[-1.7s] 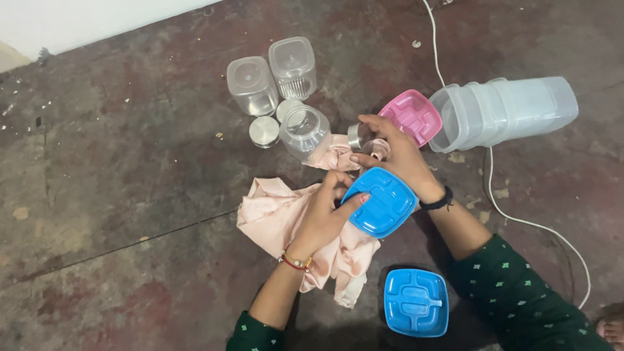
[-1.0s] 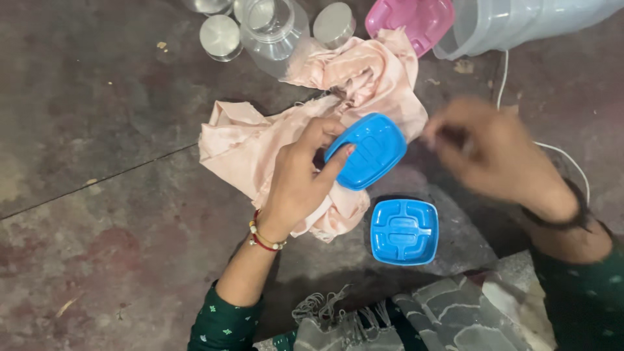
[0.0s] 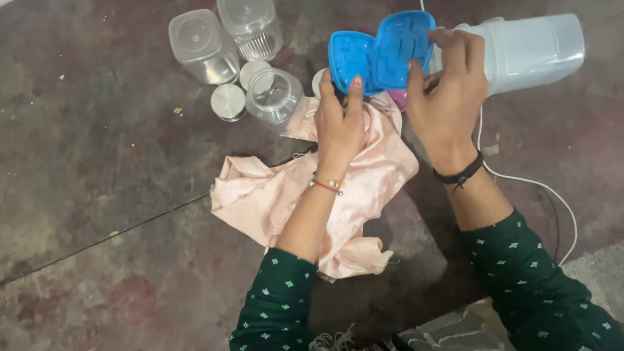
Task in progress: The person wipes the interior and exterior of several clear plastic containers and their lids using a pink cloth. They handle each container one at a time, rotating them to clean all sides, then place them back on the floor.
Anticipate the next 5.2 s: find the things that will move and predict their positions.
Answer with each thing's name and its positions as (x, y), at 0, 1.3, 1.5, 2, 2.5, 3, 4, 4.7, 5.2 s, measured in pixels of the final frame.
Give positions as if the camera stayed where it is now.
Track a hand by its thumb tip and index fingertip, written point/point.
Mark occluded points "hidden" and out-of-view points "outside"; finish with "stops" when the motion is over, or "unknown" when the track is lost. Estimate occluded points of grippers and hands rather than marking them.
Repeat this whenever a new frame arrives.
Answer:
blue plastic lid: (404, 50) (388, 23) stops
clear ribbed plastic jar: (276, 100) (284, 94) (288, 95) (293, 110) (301, 111) (311, 117) (307, 117) (310, 116) (303, 109)
pink satin cloth: (327, 190) (318, 206) (311, 192) (310, 198) (306, 197) (318, 208) (312, 205) (316, 204) (315, 199)
left hand: (359, 78)/(332, 61) (319, 112)/(261, 94) (319, 129)/(268, 93) (318, 147)/(294, 104) (311, 148)/(307, 115) (327, 149)/(335, 143) (317, 151)/(305, 119) (320, 168)/(301, 101) (300, 133)/(293, 93)
right hand: (417, 63)/(433, 34) (366, 207)/(338, 153) (393, 145)/(372, 111) (336, 180)/(343, 152) (332, 171)/(327, 151) (344, 175)/(336, 169) (337, 173)/(320, 150) (342, 173)/(332, 167) (333, 170)/(325, 154)

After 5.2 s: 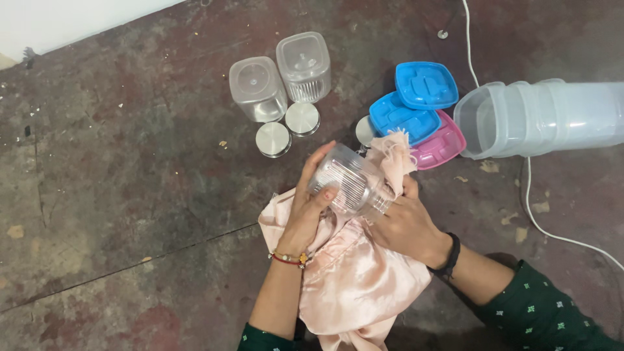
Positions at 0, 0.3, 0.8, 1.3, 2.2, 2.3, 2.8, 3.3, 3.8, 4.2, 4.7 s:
clear ribbed plastic jar: (349, 182) (351, 181) (351, 181) (345, 179) (353, 173) (348, 175) (348, 180) (362, 165) (346, 174) (348, 176) (354, 173)
left hand: (338, 189)/(331, 147) (339, 191)/(328, 145) (342, 199)/(322, 145) (333, 195)/(321, 145) (337, 203)/(326, 142) (326, 186)/(325, 141) (327, 203)/(317, 145) (348, 202)/(326, 144) (333, 190)/(325, 149) (337, 200)/(318, 140) (338, 202)/(320, 135)
right hand: (364, 219)/(358, 204) (370, 219)/(355, 201) (369, 219)/(359, 213) (371, 222)/(356, 205) (374, 212)/(368, 183) (373, 214)/(363, 186) (369, 214)/(359, 205) (374, 210)/(374, 181) (365, 219)/(359, 201) (367, 218)/(360, 198) (369, 215)/(364, 195)

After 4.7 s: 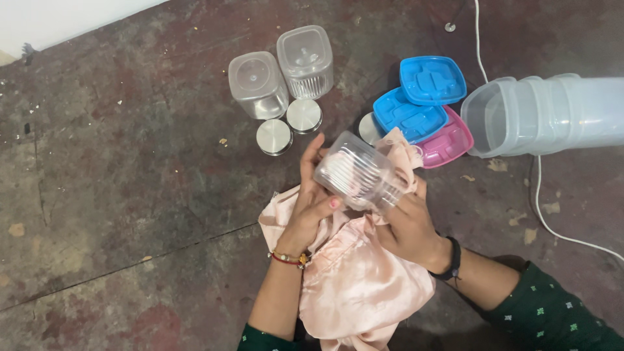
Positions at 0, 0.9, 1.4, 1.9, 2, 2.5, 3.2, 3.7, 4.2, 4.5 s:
clear ribbed plastic jar: (357, 173) (343, 172) (335, 172) (313, 173) (315, 174) (328, 189) (324, 182) (344, 189) (343, 176) (347, 178)
left hand: (339, 202)/(322, 133) (335, 194)/(312, 140) (328, 193)/(311, 153) (259, 177)/(310, 151) (261, 175)/(314, 153) (293, 162)/(339, 165) (286, 179)/(307, 139) (307, 182)/(327, 147) (316, 174)/(310, 150) (345, 189)/(323, 151)
right hand: (372, 215)/(367, 194) (367, 222)/(354, 199) (373, 216)/(365, 192) (412, 197)/(412, 167) (404, 201)/(416, 162) (384, 234)/(369, 202) (383, 209)/(376, 189) (385, 203)/(384, 183) (371, 224)/(352, 216) (361, 229)/(343, 214)

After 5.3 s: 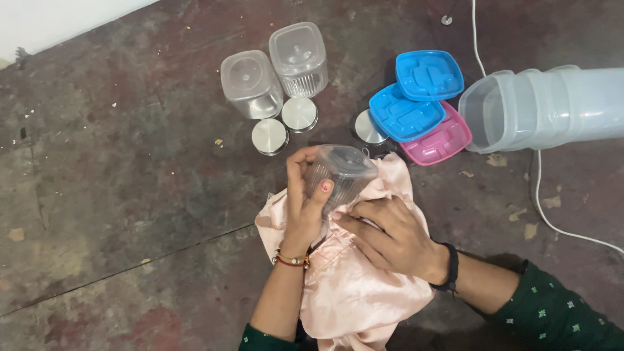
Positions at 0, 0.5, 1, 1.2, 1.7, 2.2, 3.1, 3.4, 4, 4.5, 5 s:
clear ribbed plastic jar: (340, 176) (340, 178) (342, 178) (341, 181) (343, 180) (357, 202) (354, 203) (350, 197) (345, 200) (327, 170) (343, 148)
left hand: (330, 182)/(316, 150) (329, 182)/(316, 152) (334, 185)/(317, 151) (335, 184)/(317, 151) (333, 184)/(319, 152) (348, 205)/(345, 165) (348, 210)/(344, 168) (324, 198)/(331, 161) (296, 180)/(341, 152) (279, 173)/(322, 152) (314, 168)/(315, 143)
right hand: (355, 238)/(341, 219) (364, 219)/(354, 201) (369, 216)/(361, 199) (374, 205)/(372, 186) (366, 220)/(357, 202) (397, 190)/(388, 160) (406, 209)/(384, 188) (421, 183)/(393, 171) (404, 181)/(370, 164) (378, 192)/(362, 183) (388, 183)/(394, 174)

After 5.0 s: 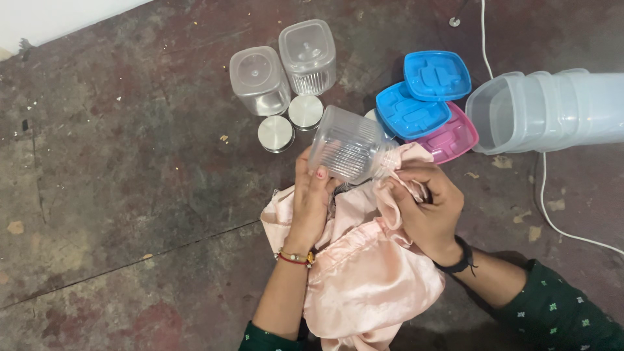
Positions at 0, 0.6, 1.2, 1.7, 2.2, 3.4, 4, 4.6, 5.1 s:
clear ribbed plastic jar: (350, 146) (355, 161) (355, 161) (352, 167) (352, 170) (310, 164) (345, 169) (353, 164) (354, 161)
left hand: (321, 165)/(322, 142) (320, 167)/(328, 138) (325, 176)/(326, 138) (318, 176)/(323, 139) (349, 192)/(305, 143) (310, 192)/(317, 161) (339, 203)/(330, 159) (351, 200)/(327, 149) (350, 198)/(325, 146)
right hand: (394, 182)/(401, 173) (372, 214)/(360, 182) (379, 215)/(364, 197) (374, 218)/(359, 186) (375, 210)/(366, 187) (387, 197)/(399, 156) (382, 240)/(402, 195) (410, 185)/(428, 178) (377, 218)/(373, 192)

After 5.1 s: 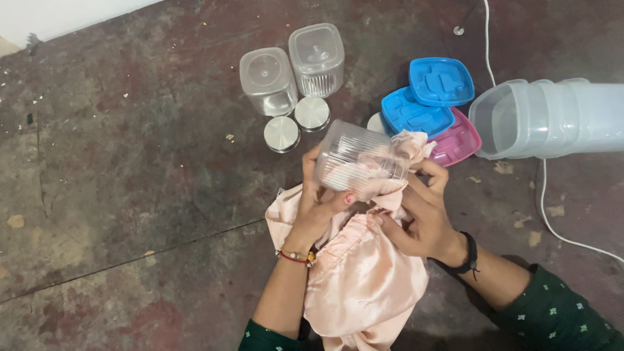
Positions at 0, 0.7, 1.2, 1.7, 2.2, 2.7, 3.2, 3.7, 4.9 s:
clear ribbed plastic jar: (358, 160) (359, 163) (353, 169) (359, 160) (359, 165) (363, 162) (359, 172) (371, 159) (355, 172)
left hand: (353, 196)/(329, 145) (350, 200)/(319, 127) (349, 209)/(336, 141) (354, 197)/(321, 136) (349, 200)/(334, 140) (344, 192)/(332, 141) (332, 208)/(337, 136) (346, 196)/(338, 150) (352, 200)/(334, 150)
right hand: (379, 217)/(376, 191) (378, 210)/(371, 201) (381, 208)/(373, 192) (379, 207)/(369, 191) (383, 211)/(373, 188) (378, 209)/(370, 188) (389, 217)/(374, 204) (389, 208)/(384, 195) (378, 218)/(365, 197)

